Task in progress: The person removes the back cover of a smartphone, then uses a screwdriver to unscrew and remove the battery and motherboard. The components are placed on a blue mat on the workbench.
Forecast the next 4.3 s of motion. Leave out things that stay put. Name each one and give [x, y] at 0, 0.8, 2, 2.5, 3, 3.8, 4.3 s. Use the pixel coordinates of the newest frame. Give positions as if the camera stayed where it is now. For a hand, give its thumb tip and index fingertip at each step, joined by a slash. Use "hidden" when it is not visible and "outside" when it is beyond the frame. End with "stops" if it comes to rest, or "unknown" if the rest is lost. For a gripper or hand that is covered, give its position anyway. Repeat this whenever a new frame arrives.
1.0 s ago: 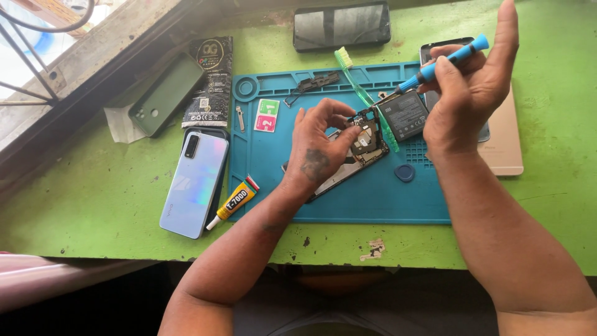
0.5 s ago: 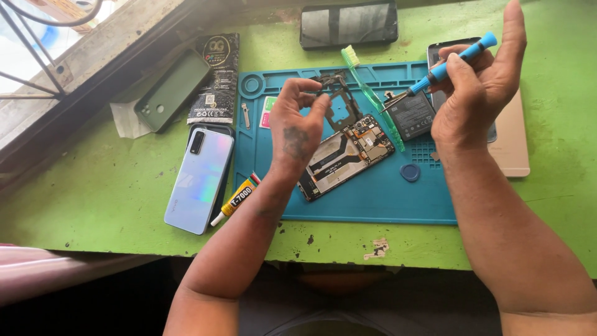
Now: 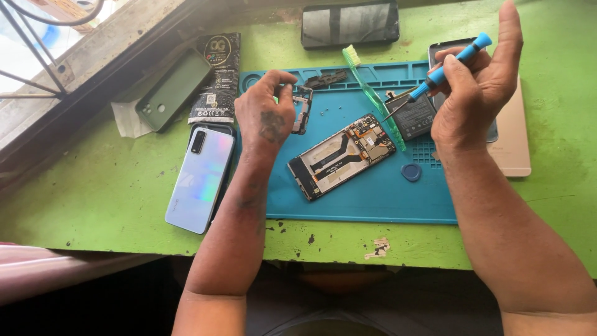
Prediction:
blue precision screwdriver: [437, 77] [425, 80] [386, 100] [391, 91] [377, 96] [393, 87] [440, 75]
left hand: [287, 86]/[296, 83] [299, 96]/[298, 95] [291, 81]/[295, 78] [319, 104]/[327, 100] [328, 122]/[328, 109] [328, 113]/[326, 112] [323, 109]/[328, 105]
right hand: [451, 64]/[509, 8] [435, 69]/[492, 14] [393, 90]/[434, 39] [404, 83]/[450, 29] [386, 93]/[429, 37] [404, 81]/[456, 26] [456, 60]/outside

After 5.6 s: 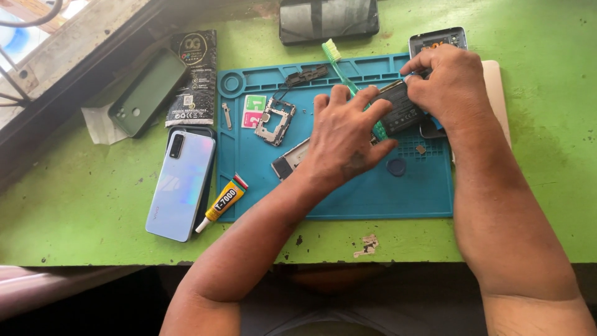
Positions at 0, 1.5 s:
left hand: [395, 145]/[386, 109] [404, 125]/[395, 115]
right hand: [414, 77]/[403, 70] [426, 54]/[418, 43]

